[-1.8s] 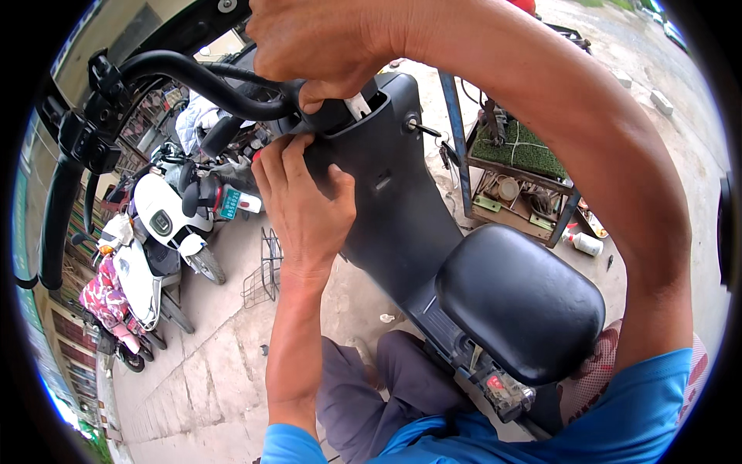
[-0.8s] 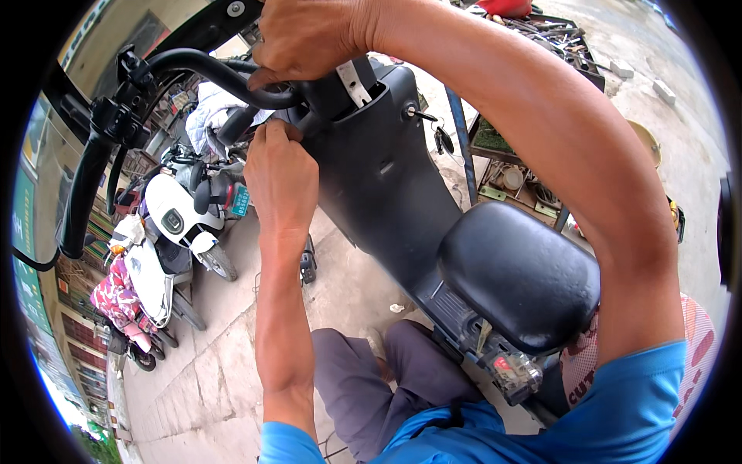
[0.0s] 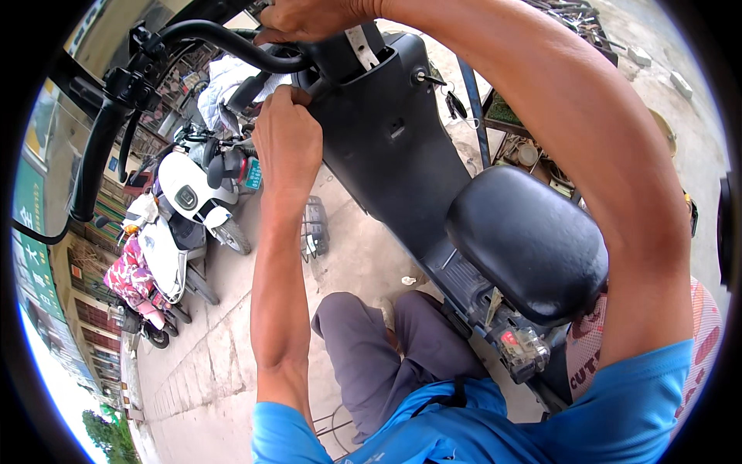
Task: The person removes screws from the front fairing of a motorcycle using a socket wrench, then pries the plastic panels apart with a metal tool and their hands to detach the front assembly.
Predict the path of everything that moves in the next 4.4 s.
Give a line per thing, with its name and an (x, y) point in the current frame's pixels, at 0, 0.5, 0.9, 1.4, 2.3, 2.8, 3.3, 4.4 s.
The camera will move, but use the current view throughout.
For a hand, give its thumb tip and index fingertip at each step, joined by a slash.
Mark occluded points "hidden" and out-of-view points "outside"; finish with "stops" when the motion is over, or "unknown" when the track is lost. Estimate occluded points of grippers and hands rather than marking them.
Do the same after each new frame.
forked metal pry tool: (358, 42) (361, 44) (356, 34) (351, 35) (360, 37) (365, 35) outside (328, 154)
black plastic inner fairing panel: (397, 140) (398, 139) (400, 140) (397, 139) (388, 141) (384, 144) (373, 148) (355, 172)
left hand: (294, 109)/(302, 99) (297, 113)/(298, 100) (293, 108)/(297, 101) (289, 114)/(291, 106) (300, 116)/(301, 107) (307, 119)/(306, 108) (314, 124)/(313, 118) (334, 171)/(311, 145)
right hand: (287, 28)/(315, 16) (297, 14)/(315, 13) (289, 15)/(304, 10) (280, 22)/(302, 15) (286, 18)/(326, 1) (295, 8)/outside outside (349, 138)/(315, 121)

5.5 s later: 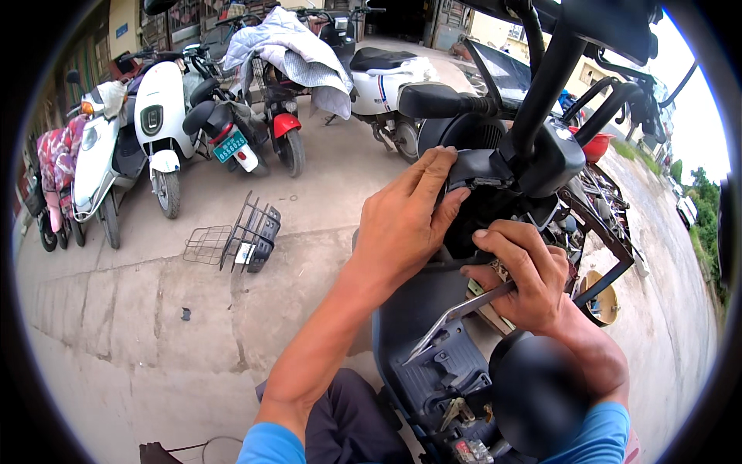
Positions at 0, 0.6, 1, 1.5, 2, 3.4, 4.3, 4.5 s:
forked metal pry tool: (478, 303) (482, 307) (480, 311) (483, 284) (611, 182) hidden (600, 167) (587, 178)
black plastic inner fairing panel: (427, 296) (457, 288) (459, 295) (470, 296) (482, 272) (474, 287) (489, 265) (488, 267)
left hand: (459, 194)/(450, 152) (450, 254)/(442, 218) (443, 287)/(446, 258) (453, 294)/(443, 243) (458, 292)/(433, 243) (464, 298)/(458, 261) (439, 287)/(430, 248) (438, 283)/(430, 244)
right hand: (473, 267)/(482, 233) (475, 275)/(484, 237) (474, 279)/(485, 241) (488, 254)/(496, 206) (635, 194)/(634, 185) (622, 197)/(614, 176) (617, 190)/(617, 185) (610, 191)/(610, 183)

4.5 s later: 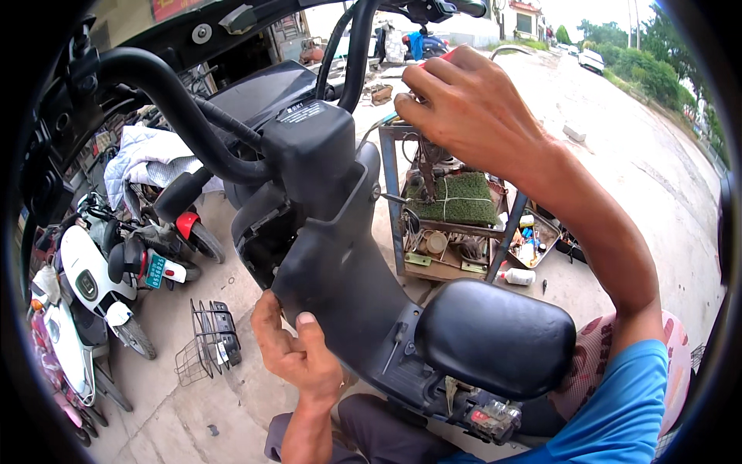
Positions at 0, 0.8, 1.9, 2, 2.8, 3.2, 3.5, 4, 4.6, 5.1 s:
forked metal pry tool: (392, 117) (371, 109) (368, 104) (368, 105) (372, 127) (402, 111) (421, 206) (338, 316) (354, 317) (355, 316)
black plastic inner fairing panel: (343, 273) (372, 279) (375, 271) (376, 271) (385, 286) (359, 280) (336, 285) (290, 334) (286, 334) (285, 338)
left hand: (301, 315)/(274, 288) (335, 229)/(307, 216) (334, 215)/(306, 208) (335, 216)/(307, 208) (351, 237)/(319, 221) (329, 250)/(295, 217) (315, 300)/(286, 285) (263, 300)/(230, 282) (279, 294)/(260, 268) (275, 299)/(264, 289)
right hand: (431, 109)/(423, 102) (399, 103)/(402, 103) (395, 95)/(393, 92) (397, 91)/(389, 89) (409, 119)/(415, 115) (417, 108)/(428, 91) (377, 188)/(368, 156) (331, 285)/(281, 268) (329, 282)/(296, 259) (328, 281)/(295, 257)

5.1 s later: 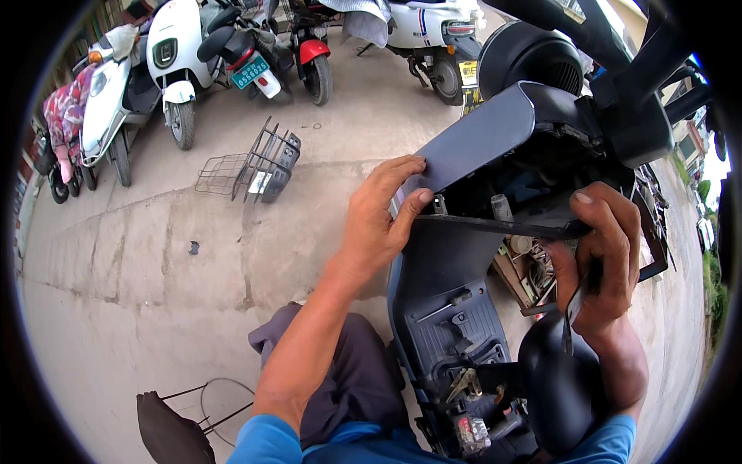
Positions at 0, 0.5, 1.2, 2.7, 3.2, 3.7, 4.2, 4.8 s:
forked metal pry tool: (576, 302) (562, 302) (566, 297) (550, 302) (564, 305) (593, 337) (610, 300) (627, 282)
left hand: (426, 187)/(419, 166) (422, 208)/(410, 213) (423, 214)/(414, 211) (399, 200)/(410, 163) (406, 201)/(412, 164) (403, 224)/(398, 214) (400, 245)/(400, 228) (401, 240)/(399, 217)
right hand: (557, 238)/(578, 195) (546, 237)/(576, 187) (548, 238)/(575, 192) (538, 246)/(570, 194) (539, 250)/(571, 202) (561, 249)/(597, 194) (585, 245)/(611, 181) (574, 249)/(607, 232)

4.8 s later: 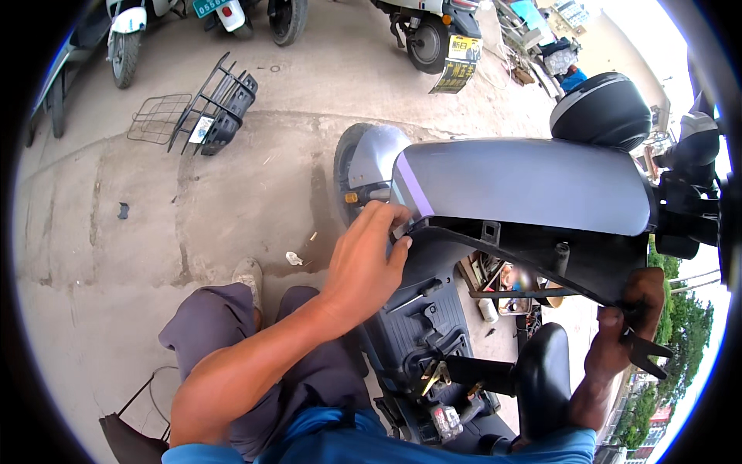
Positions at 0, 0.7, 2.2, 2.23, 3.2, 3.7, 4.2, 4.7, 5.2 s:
forked metal pry tool: (636, 345) (620, 377) (659, 351) (645, 359) (559, 300) (585, 256) (576, 240) (578, 257) (593, 221)
black plastic inner fairing panel: (458, 249) (513, 278) (497, 246) (497, 246) (497, 246) (517, 225) (514, 230) (513, 232) (516, 225)
bunch of keys with black fob: hidden hidden hidden hidden (610, 280) (617, 248) (502, 286) (444, 320) (444, 320)
left hand: (403, 244)/(405, 217) (417, 255)/(443, 236) (485, 307)/(505, 274) (488, 319)/(509, 284) (565, 302)/(575, 261) (588, 270)/(593, 229) (576, 264)/(587, 224) (582, 270)/(588, 225) (588, 243)/(599, 183)
right hand: (607, 310)/(626, 296) (590, 328)/(615, 316) (661, 311)/(640, 302) (644, 311)/(630, 308) (607, 243)/(589, 242) (596, 249)/(595, 246) (492, 277)/(487, 277) (560, 240)/(541, 250) (598, 222)/(581, 231)

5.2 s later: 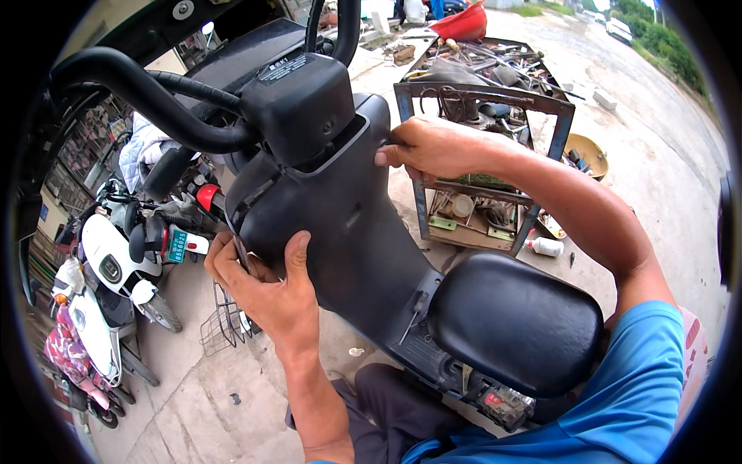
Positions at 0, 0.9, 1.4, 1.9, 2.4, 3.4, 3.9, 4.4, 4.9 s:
forked metal pry tool: (241, 252) (241, 246) (239, 247) (248, 270) (277, 282) (296, 286) (311, 290) (321, 302) (273, 282)
black plastic inner fairing panel: (354, 232) (351, 228) (349, 231) (348, 231) (352, 229) (371, 234) (389, 242) (384, 247) (357, 236)
left hand: (301, 231)/(234, 229) (304, 229)/(237, 235) (303, 231)/(236, 232) (294, 244)/(248, 247) (303, 255)/(272, 256) (308, 265)/(284, 252) (316, 271)/(296, 259) (323, 280)/(299, 267) (298, 260)/(276, 254)
right hand: (375, 157)/(406, 165) (379, 158)/(404, 150) (382, 164)/(407, 153) (359, 92)/(358, 99) (354, 102)/(348, 106) (380, 136)/(359, 92) (403, 139)/(382, 96) (417, 148)/(406, 102) (394, 140)/(383, 117)

